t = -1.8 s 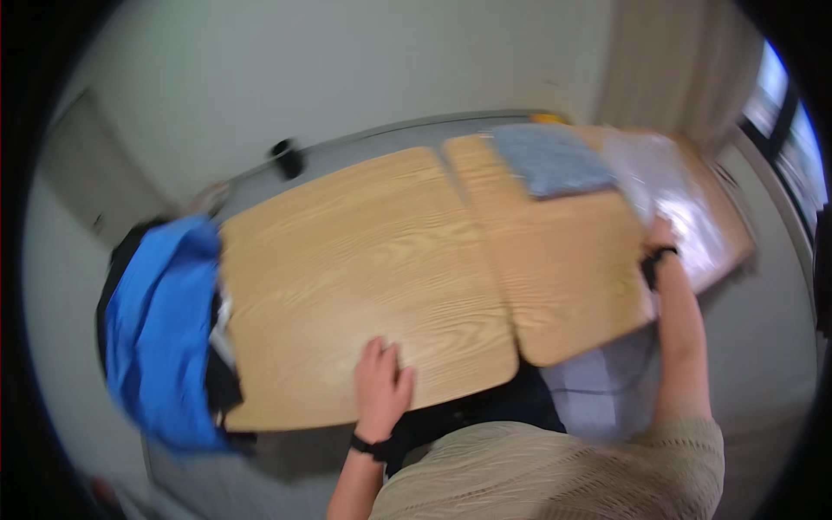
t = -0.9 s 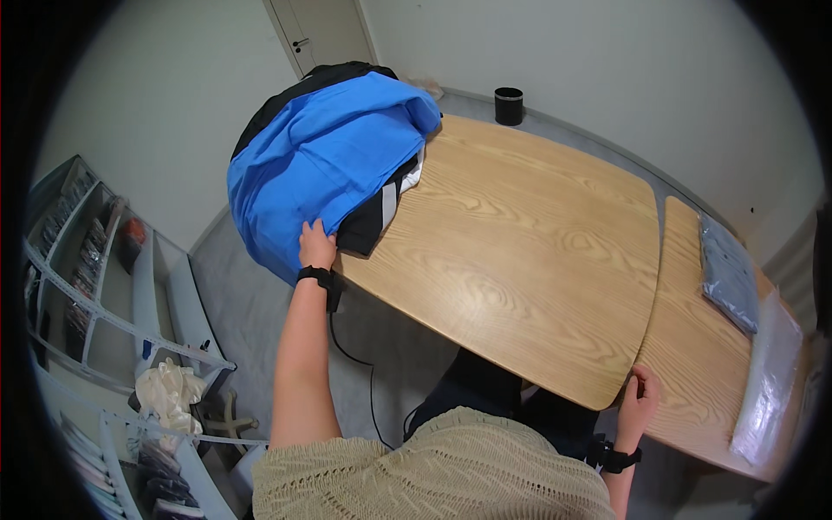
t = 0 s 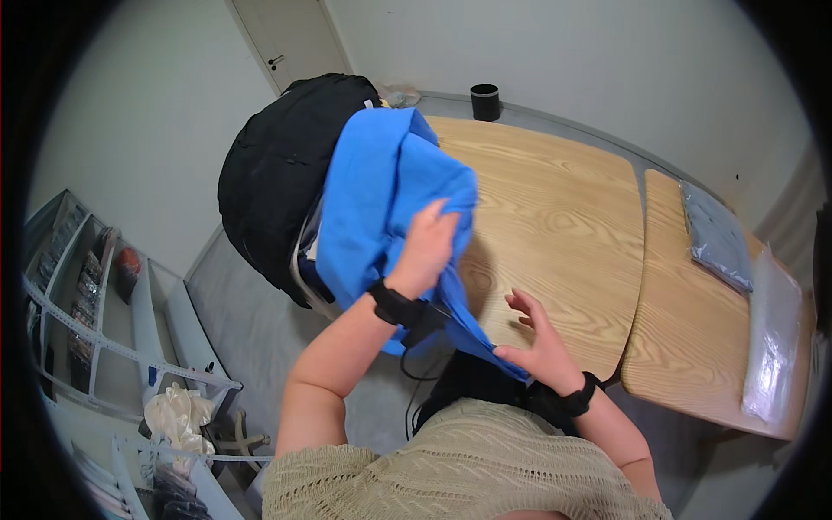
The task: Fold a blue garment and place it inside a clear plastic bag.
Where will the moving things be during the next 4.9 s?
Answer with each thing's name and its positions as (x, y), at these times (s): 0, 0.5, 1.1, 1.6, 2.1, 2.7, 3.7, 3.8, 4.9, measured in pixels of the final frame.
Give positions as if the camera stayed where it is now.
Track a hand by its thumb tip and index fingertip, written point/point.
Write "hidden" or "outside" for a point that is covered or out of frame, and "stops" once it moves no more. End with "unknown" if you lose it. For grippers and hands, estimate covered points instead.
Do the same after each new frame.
blue garment: (393, 214) (483, 270) (499, 280) (514, 280) (541, 293) (590, 222) (570, 295) (569, 293) (567, 285)
left hand: (455, 212)/(464, 206) (421, 229)/(399, 208) (408, 234)/(408, 235) (373, 223)/(388, 227) (364, 206)/(390, 211) (332, 65)/(379, 57) (378, 191)/(372, 168) (378, 195)/(372, 171) (310, 147)/(319, 132)
right hand: (496, 348)/(517, 293) (566, 337)/(565, 321) (598, 349)/(598, 330) (656, 346)/(650, 331) (706, 327)/(695, 316) (801, 310)/(791, 293) (624, 425)/(642, 403) (623, 424)/(640, 403) (796, 390)/(801, 371)

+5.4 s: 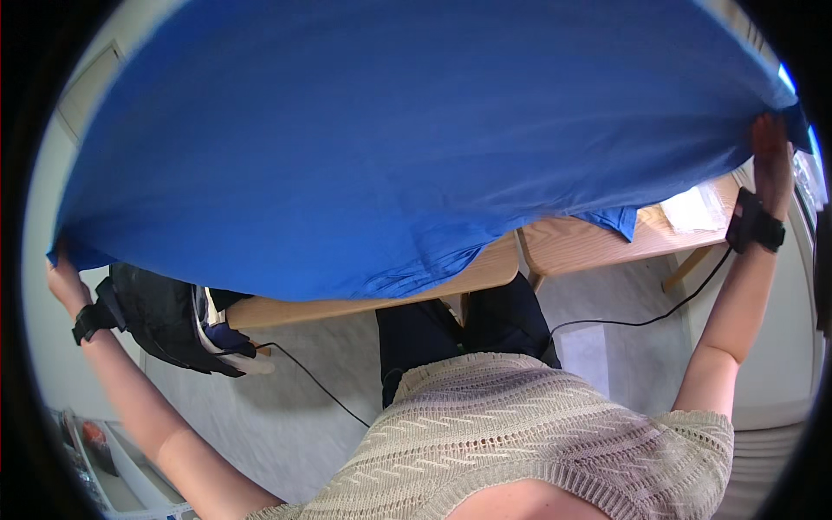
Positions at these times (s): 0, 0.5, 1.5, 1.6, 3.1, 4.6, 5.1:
blue garment: (416, 130) (448, 218) (547, 256) (558, 247) (391, 417) (552, 419) (549, 382)

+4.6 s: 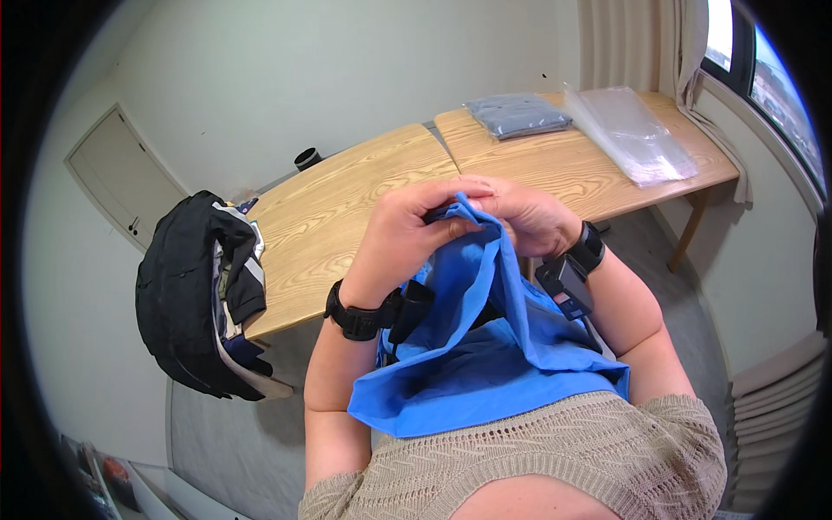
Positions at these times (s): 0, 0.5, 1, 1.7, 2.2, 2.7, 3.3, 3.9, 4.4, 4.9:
blue garment: (481, 344) (482, 321) (455, 206) (454, 137) (374, 100) (385, 188) (311, 99) (353, 247) (352, 244) (362, 244)
left hand: (478, 217)/(482, 182) (422, 155)/(425, 154) (274, 29)/(283, 37) (196, 3)/(196, 14) unknown
right hand: (457, 196)/(446, 199) (532, 182)/(515, 176) (595, 338)/(589, 299) (665, 13)/(670, 14) unknown

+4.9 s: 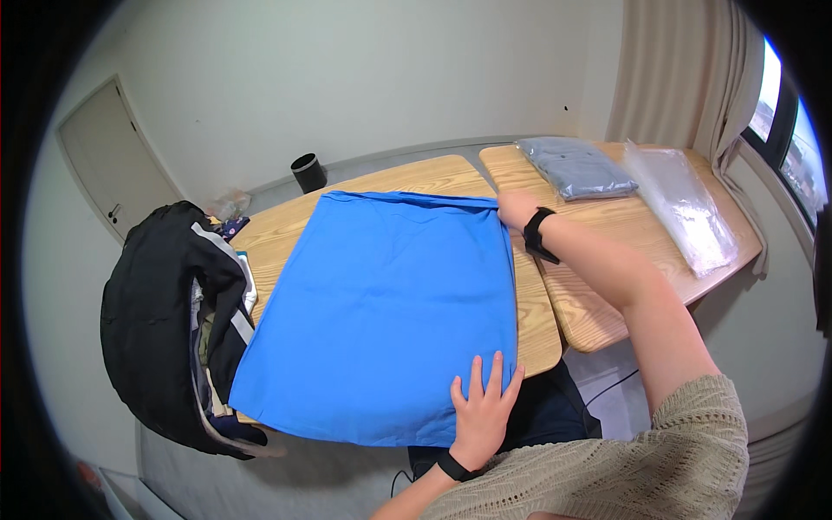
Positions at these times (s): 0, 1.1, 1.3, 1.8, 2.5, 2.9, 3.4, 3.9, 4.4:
blue garment: (390, 312) (401, 308) (398, 314) (390, 313) (406, 316) (407, 300) (425, 289) (423, 294) (429, 291)
left hand: (499, 400)/(520, 367) (501, 404)/(523, 374) (501, 404)/(522, 373) (357, 429)/(337, 424) (358, 419)/(351, 403) (271, 343)/(268, 330) (359, 411)/(355, 390) (369, 408)/(359, 385) (368, 409)/(359, 385)
right hand: (503, 210)/(506, 210) (516, 186)/(520, 188) (517, 177)/(519, 177) (513, 202)/(521, 204) (561, 199)/(558, 197) (587, 291)/(588, 283) (558, 338)/(571, 329) (566, 325)/(573, 323) (587, 326)/(596, 322)

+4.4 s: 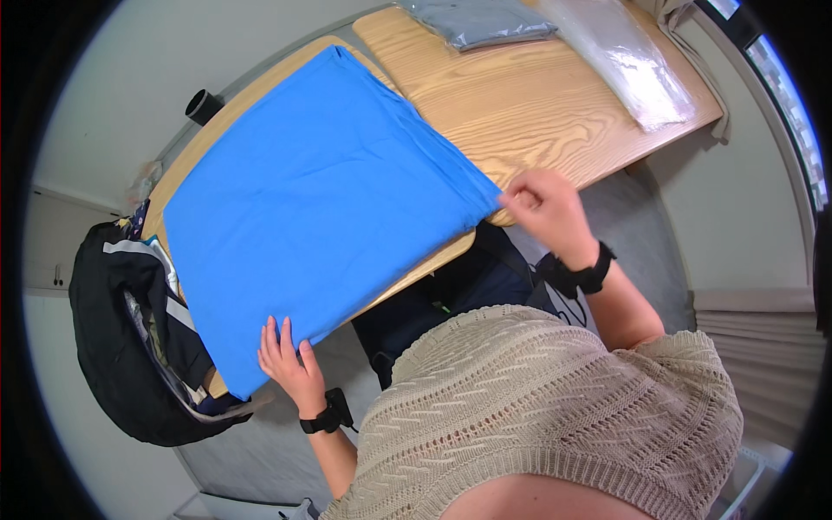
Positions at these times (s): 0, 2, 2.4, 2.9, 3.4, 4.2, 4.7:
blue garment: (312, 201) (169, 192) (295, 178) (324, 170) (320, 186) (308, 183) (311, 182)

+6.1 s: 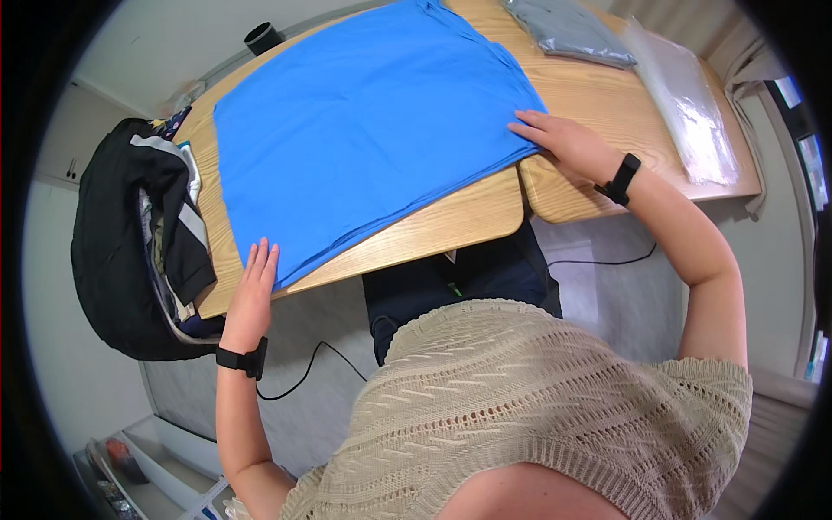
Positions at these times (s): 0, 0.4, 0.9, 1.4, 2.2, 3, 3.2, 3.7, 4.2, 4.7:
blue garment: (370, 133) (361, 141) (382, 153) (386, 170) (296, 19) outside (399, 170) (409, 214) (396, 162) (405, 168)
left hand: (257, 292)/(272, 251) (268, 291)/(275, 263) (286, 310)/(283, 285) (257, 326)/(256, 310) unknown
right hand: (543, 147)/(514, 127) (553, 152)/(531, 133) (568, 219)/(563, 190) (592, 230)/(574, 210) unknown

